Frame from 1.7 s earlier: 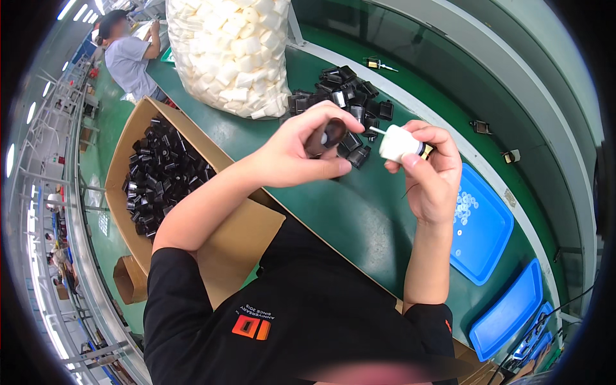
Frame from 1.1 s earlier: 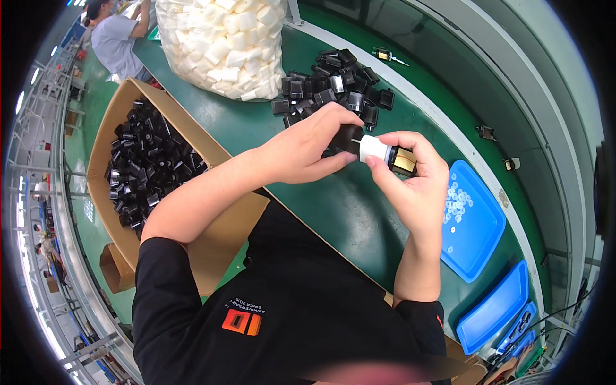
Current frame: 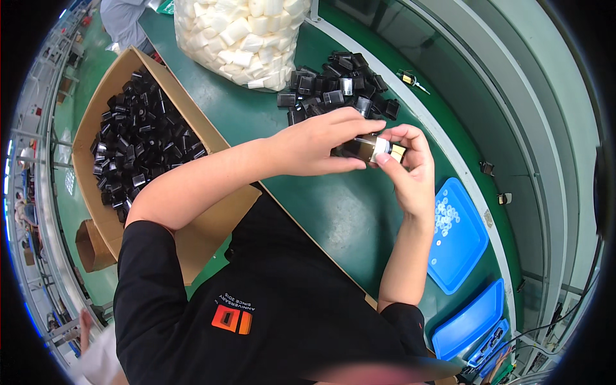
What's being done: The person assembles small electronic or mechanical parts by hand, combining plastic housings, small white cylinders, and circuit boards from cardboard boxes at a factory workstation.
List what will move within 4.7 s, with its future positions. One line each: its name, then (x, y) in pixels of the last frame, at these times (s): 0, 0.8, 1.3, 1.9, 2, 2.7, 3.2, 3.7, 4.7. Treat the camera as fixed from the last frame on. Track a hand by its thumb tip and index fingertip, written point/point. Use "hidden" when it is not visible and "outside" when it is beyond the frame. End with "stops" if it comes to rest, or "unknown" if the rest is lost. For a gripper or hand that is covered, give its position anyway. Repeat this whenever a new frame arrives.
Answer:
dark translucent plastic housing: (359, 147) (392, 182) (391, 174) (391, 144) (386, 140) (377, 143) (362, 147) (349, 134) (494, 185)
battery module with white foam sleeve: (388, 150) hidden hidden hidden hidden (356, 133) (353, 124) (350, 115) hidden
battery module with thin white stem: (408, 79) (408, 79) (408, 79) (408, 79) (408, 79) (408, 79) (408, 79) (408, 79) (459, 141)
left hand: (358, 165)/(384, 126) (380, 199)/(401, 160) (379, 191)/(400, 150) (378, 166)/(396, 116) (374, 166)/(387, 105) (364, 160)/(372, 121) (355, 170)/(371, 129) (354, 163)/(364, 95) (350, 161)/(369, 137)
right hand: (382, 153)/(390, 131) (397, 167)/(381, 156) (394, 156)/(385, 150) (385, 159)/(390, 120) (384, 154)/(380, 121) (392, 156)/(367, 126) (368, 160)/(357, 125) (345, 158)/(355, 120) (463, 149)/(462, 134)

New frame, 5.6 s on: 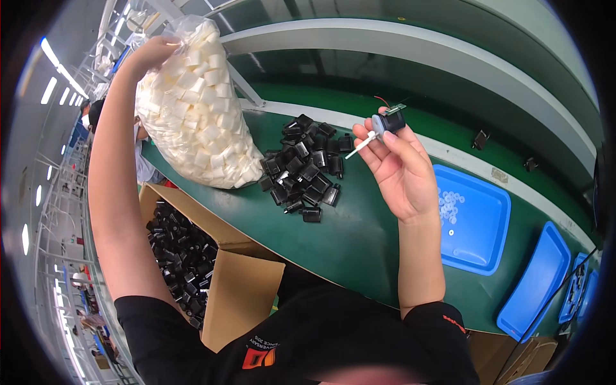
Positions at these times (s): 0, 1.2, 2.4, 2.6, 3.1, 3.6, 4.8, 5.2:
battery module with thin white stem: (389, 121) (394, 144) (319, 166) (312, 169) (315, 168) (322, 166) (305, 178) (312, 165)
white foam sleeve: hidden (201, 119) (301, 177) (304, 177) (307, 179) (306, 178) (303, 179) (305, 169)
left hand: (182, 46)/(183, 48) (177, 108)/(184, 95) (300, 178)/(305, 164) (304, 181)/(306, 155) (310, 187)/(307, 153) (308, 179)/(312, 169) (301, 174)/(310, 158) (307, 176)/(307, 154)
right hand: (390, 135)/(383, 113) (381, 146)/(386, 122) (335, 167)/(332, 150) (316, 175)/(326, 149) (314, 173)/(325, 152) (319, 169)/(332, 151) (320, 184)/(313, 164) (324, 172)/(325, 145)

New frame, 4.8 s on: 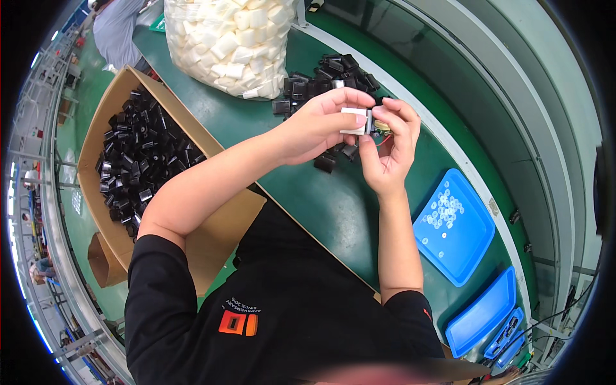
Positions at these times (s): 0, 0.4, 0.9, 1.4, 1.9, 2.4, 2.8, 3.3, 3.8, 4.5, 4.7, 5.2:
battery module with thin white stem: (379, 123) (386, 112) (384, 111) (377, 131) hidden hidden hidden (421, 119) (424, 140) (431, 135) (425, 130) (407, 128)
white foam sleeve: (353, 120) (360, 110) (365, 109) (366, 126) (393, 142) (401, 118) (413, 114) (403, 114) (398, 136) (401, 123) (397, 119) (386, 124)
dark translucent plastic housing: hidden hidden hidden hidden hidden hidden hidden (151, 102) (208, 122) (363, 122) (360, 118) (350, 118)
left hand: (360, 114)/(369, 102) (364, 120)/(370, 96) (364, 125)/(369, 91) (365, 142)/(376, 118) (379, 160)/(393, 151) (326, 124)/(340, 95) (160, 105)/(152, 94) (156, 102)/(149, 98) (201, 134)/(192, 107) (361, 131)/(372, 108) (358, 125)/(369, 101) (352, 125)/(363, 102)
right hand: (366, 134)/(378, 111) (380, 124)/(393, 98) (387, 119)/(390, 92) (382, 117)/(358, 99) (414, 137)/(389, 108) (408, 132)/(409, 102) (413, 127)/(434, 91) (408, 124)/(432, 87) (398, 153)/(429, 111) (400, 135)/(430, 106) (396, 130)/(425, 105) (380, 136)/(403, 108)

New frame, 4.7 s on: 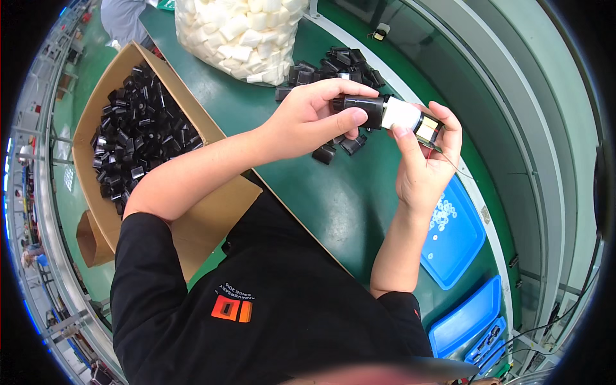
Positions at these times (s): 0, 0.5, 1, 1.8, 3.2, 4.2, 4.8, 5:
battery module with thin white stem: (427, 129) (409, 126) hidden hidden hidden (356, 110) hidden hidden
white foam sleeve: (400, 116) (388, 120) hidden hidden hidden hidden hidden hidden
dark translucent plastic housing: (363, 111) (352, 110) (363, 132) (357, 149) (355, 120) (361, 121) (439, 112) (466, 136)
left hand: (360, 117)/(374, 95) (355, 117)/(367, 96) (366, 153)/(389, 112) (376, 164)/(391, 128) (366, 139)/(379, 104) (361, 148)/(372, 96) (346, 128)/(350, 70) (299, 110)/(315, 67)
right hand: (398, 127)/(429, 104) (381, 131)/(406, 106) (389, 137)/(381, 105) (388, 130)/(365, 116) (387, 136)/(396, 96) (384, 134)/(363, 98) (426, 118)/(433, 102) (462, 134)/(466, 125)

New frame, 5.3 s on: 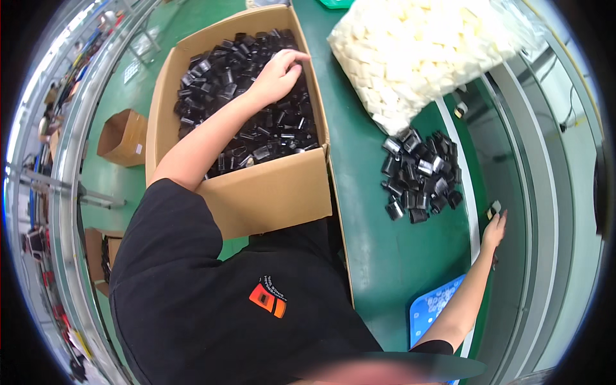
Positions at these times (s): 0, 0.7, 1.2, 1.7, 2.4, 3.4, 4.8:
battery module with white foam sleeve: (494, 209) (499, 207) (489, 228) (493, 258) (466, 233) hidden hidden
dark translucent plastic housing: hidden hidden (273, 76) (466, 222) (453, 212) (454, 232) (448, 233)
left hand: (302, 70)/(311, 61) (304, 136)/(303, 118) (269, 75)/(280, 61) (415, 205)/(441, 201) (421, 214)/(444, 204) (426, 248)/(455, 227) (418, 250)/(451, 231)
right hand: (499, 218)/(506, 213) (501, 211)/(508, 208) (479, 225)/(473, 209) (455, 256)/(482, 241) (439, 231)/(452, 219) (440, 232)/(438, 218) (437, 234)/(439, 220)

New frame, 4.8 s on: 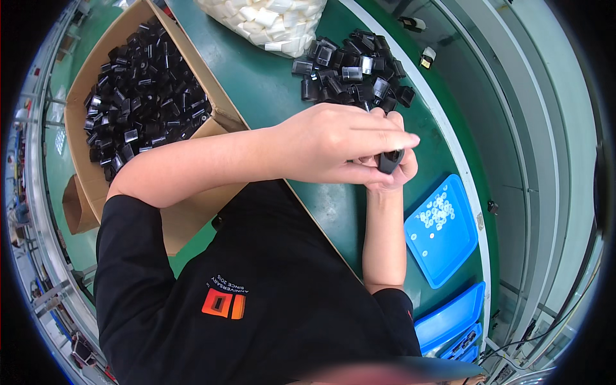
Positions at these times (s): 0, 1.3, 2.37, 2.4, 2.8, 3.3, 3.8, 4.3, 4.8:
dark translucent plastic housing: (390, 160) (414, 129) (218, 182) (303, 147) (478, 160) (496, 164) stops
battery module with white foam sleeve: (427, 57) (427, 57) (427, 57) (427, 57) (427, 57) (483, 95) (523, 29) (426, 138) (433, 131)
dark translucent plastic housing: hidden hidden hidden hidden hidden (111, 79) (294, 65) (360, 119) (375, 125)
left hand: (375, 179)/(408, 143) (373, 139)/(400, 74) (392, 157)/(407, 95) (389, 152)/(400, 79) (145, 58)/(143, 44) (116, 77)/(110, 72) (274, 85)/(305, 44) (357, 133)/(385, 107) (374, 138)/(395, 118)
right hand: (396, 149)/(392, 131) (399, 149)/(392, 92) (417, 157)/(422, 111) (420, 151)/(430, 109) (471, 158)/(480, 150) (454, 98)/(461, 109) (447, 108)/(463, 99) (395, 146)/(410, 128) (390, 142)/(404, 127)

